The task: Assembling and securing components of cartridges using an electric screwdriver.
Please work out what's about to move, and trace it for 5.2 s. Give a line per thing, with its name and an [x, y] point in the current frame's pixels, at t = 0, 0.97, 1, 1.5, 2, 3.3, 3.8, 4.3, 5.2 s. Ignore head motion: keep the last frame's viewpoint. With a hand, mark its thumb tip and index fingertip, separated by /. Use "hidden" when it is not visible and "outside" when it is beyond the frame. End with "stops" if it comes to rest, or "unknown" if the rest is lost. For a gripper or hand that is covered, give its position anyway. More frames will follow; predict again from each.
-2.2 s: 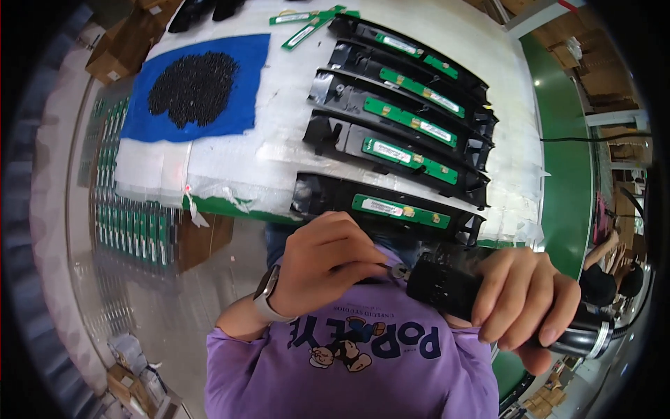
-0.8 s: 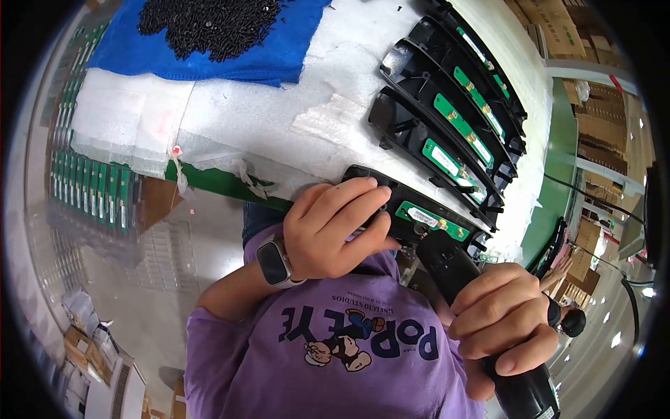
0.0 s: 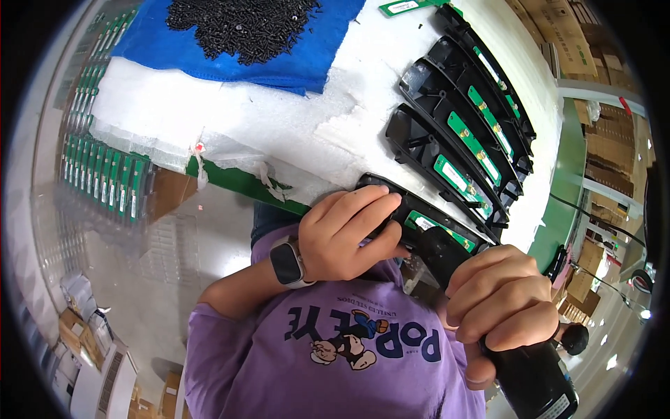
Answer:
black electric screwdriver: [494, 319] [527, 350] [528, 351] [529, 344] [525, 330] [532, 332] [537, 325] [548, 324] [545, 212]
black cartridge with green board: [424, 218] [433, 232] [433, 232] [433, 232] [433, 232] [435, 233] [429, 233] [431, 231] [432, 223]
bunch of black cartridges with green boards: [469, 138] [469, 138] [469, 138] [469, 138] [469, 138] [469, 138] [469, 138] [469, 138] [473, 152]
left hand: [402, 244]/[388, 228] outside outside outside/[277, 1] [443, 286]/[463, 285] [416, 263]/[437, 239] [414, 254]/[433, 239] [418, 253]/[436, 237] [427, 296]/[444, 260]
right hand: [454, 394]/[497, 340] [511, 373]/[515, 365] [516, 371]/[517, 364] [514, 381]/[530, 363] [538, 368]/[550, 348] [520, 371]/[540, 344] [520, 362]/[539, 329] [519, 352]/[541, 321] [510, 108]/[515, 92]

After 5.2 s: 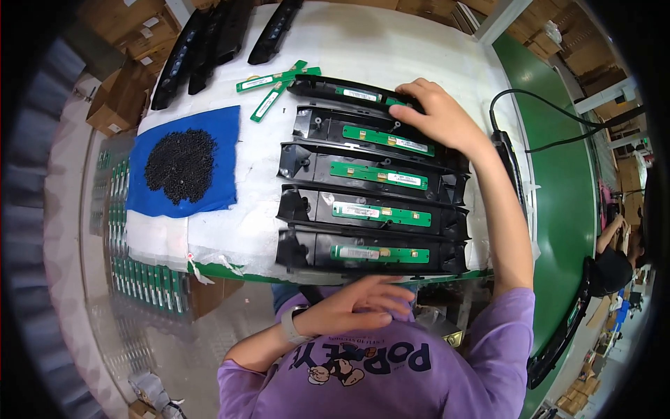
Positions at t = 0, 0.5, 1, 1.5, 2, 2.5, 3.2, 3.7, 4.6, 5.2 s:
bunch of black cartridges with green boards: [375, 175] [379, 208] [541, 253] [573, 258] [573, 273] [569, 292] stops
black plastic cartridge housing: hidden hidden hidden hidden hidden hidden [415, 125] [398, 194] [388, 211] [393, 214]
black plastic cartridge housing: hidden hidden hidden hidden hidden [180, 63] [350, 108] [379, 140] stops
left hand: [387, 318]/[406, 279] [384, 284]/[384, 253] [523, 255]/[523, 223] [564, 239]/[560, 230] [326, 71]/[323, 54] [204, 66]/[197, 57] [321, 149]/[339, 132] [338, 169]/[340, 145] [372, 194]/[380, 183] [377, 201]/[383, 186]
right hand: [398, 108]/[404, 88] [430, 262]/[402, 171] [516, 294]/[531, 242] [576, 275]/[587, 273] [557, 263]/[570, 254] [489, 196]/[496, 182] [444, 183]/[456, 162] [430, 209]/[445, 198] [442, 200]/[446, 193] [444, 200]/[451, 189]

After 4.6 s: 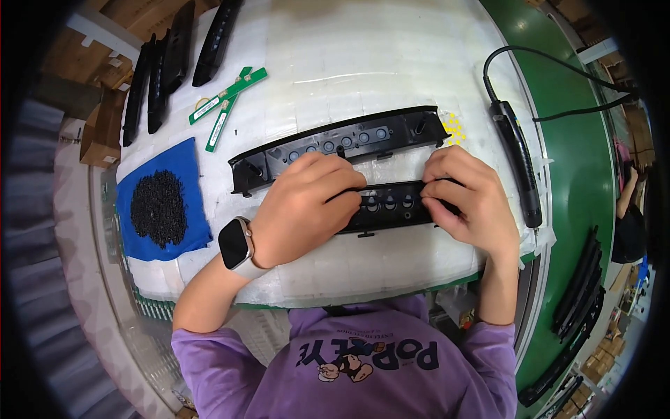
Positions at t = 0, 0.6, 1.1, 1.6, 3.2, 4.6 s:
black plastic cartridge housing: [382, 206] [391, 211] [365, 218] [363, 226] [377, 250] [377, 250]
black plastic cartridge housing: [340, 145] [340, 145] [348, 139] [348, 218] stops
black plastic cartridge housing: [217, 40] [217, 40] [217, 40] [217, 40] [222, 32] [361, 147]
left hand: [349, 208]/[353, 197] [352, 220]/[356, 202] [315, 179]/[314, 165] [252, 321]/[250, 316] [304, 354]/[305, 350] [137, 106]/[130, 111]
right hand: [433, 202]/[437, 194] [437, 201]/[442, 190] [421, 196]/[421, 191] [419, 197]/[423, 191] [211, 61]/[234, 22] [444, 151]/[428, 140]

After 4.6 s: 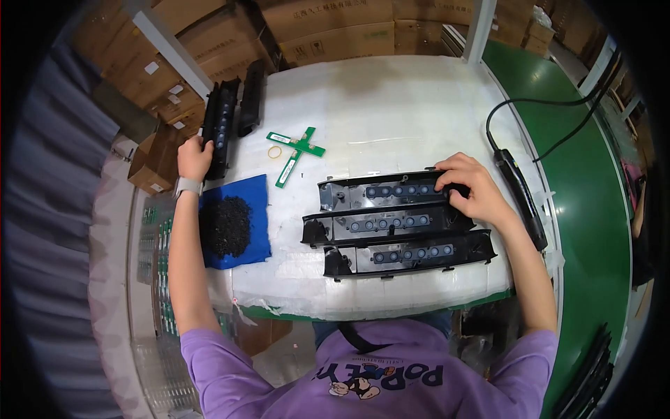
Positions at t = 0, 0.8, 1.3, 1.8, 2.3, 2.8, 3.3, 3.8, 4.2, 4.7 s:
black plastic cartridge housing: [396, 193] [389, 211] stops
black plastic cartridge housing: [224, 128] [407, 169] [401, 176] [390, 178] stops
black plastic cartridge housing: [210, 120] [404, 140] [398, 148] [377, 149] stops
green circuit board strip: [295, 144] [295, 144] [295, 144] [295, 144] [297, 143] [302, 110] [346, 150] [399, 132] [386, 148] [379, 151]
green circuit board strip: [293, 159] [293, 159] [293, 159] [293, 159] [293, 159] [293, 159] [301, 132] [299, 148] [299, 150] [297, 143]
left hand: [210, 141]/[203, 144] [365, 158]/[366, 146] [362, 174]/[366, 155] [251, 176]/[249, 173] [278, 145]/[281, 133] [283, 125]/[286, 127] [341, 145]/[341, 136] [292, 168]/[280, 166] [289, 169]/[280, 166] [284, 163]/[280, 164]
right hand: [458, 194]/[446, 186] [464, 196]/[461, 188] [453, 199]/[453, 175] [460, 201]/[457, 180] [461, 199]/[458, 179] [429, 164]/[433, 146] [368, 143]/[368, 139] [420, 125]/[420, 123] [403, 141]/[405, 139] [396, 145]/[398, 145]

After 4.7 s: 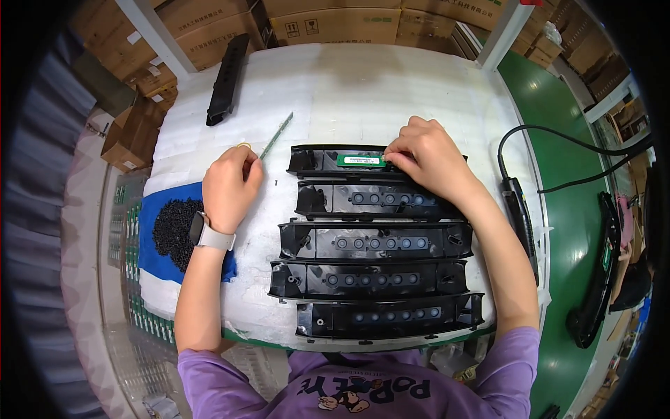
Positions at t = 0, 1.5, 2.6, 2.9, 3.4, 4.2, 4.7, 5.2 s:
green circuit board strip: [275, 137] [386, 197] [392, 199] stops
left hand: [257, 163]/[252, 164] [282, 173]/[285, 163] [148, 290]/[141, 286] [172, 339]/[160, 341] [200, 337]/[188, 336] [199, 335]/[183, 331] [176, 331]/[171, 330] [181, 332]/[171, 328]
right hand: [393, 157]/[396, 156] [410, 192]/[414, 190] [449, 171]/[444, 162] [422, 217]/[412, 200] [354, 344]/[331, 331] [345, 383]/[330, 371] [400, 409]/[404, 391] [367, 387]/[369, 372]

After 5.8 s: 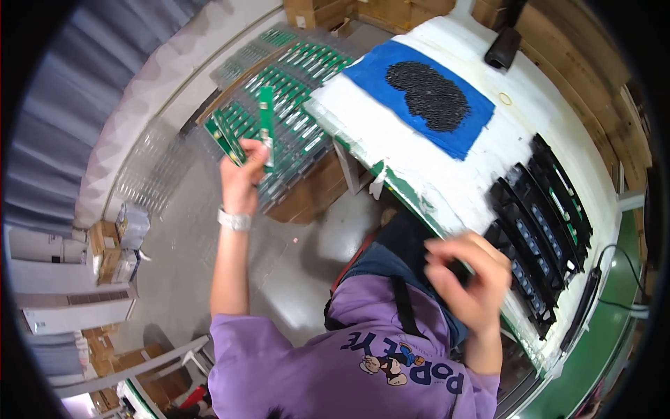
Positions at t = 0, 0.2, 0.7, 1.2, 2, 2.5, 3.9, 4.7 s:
green circuit board strip: [266, 124] [422, 151] [564, 236] [544, 232] [540, 222] [539, 222] [540, 222] hidden
green circuit board strip: [230, 138] [360, 149] [520, 264] [537, 133] [539, 174] [538, 192] [542, 197] [534, 192]
green circuit board strip: [221, 141] [344, 152] [505, 250] [531, 125] [533, 153] [535, 164] [538, 163] [534, 149]
left hand: [264, 150]/[259, 151] [399, 184]/[390, 180] [522, 251]/[526, 245] [544, 139]/[546, 147] [534, 162]/[540, 172] [536, 178]/[534, 184] [537, 193]/[541, 189] [532, 187]/[541, 172]
right hand: [432, 267]/[436, 245] [398, 218]/[418, 179] [541, 252]/[550, 246] [550, 245]/[552, 243] [548, 239]/[551, 239] [546, 239]/[551, 238] [545, 239]/[552, 243] [548, 199]/[553, 193]

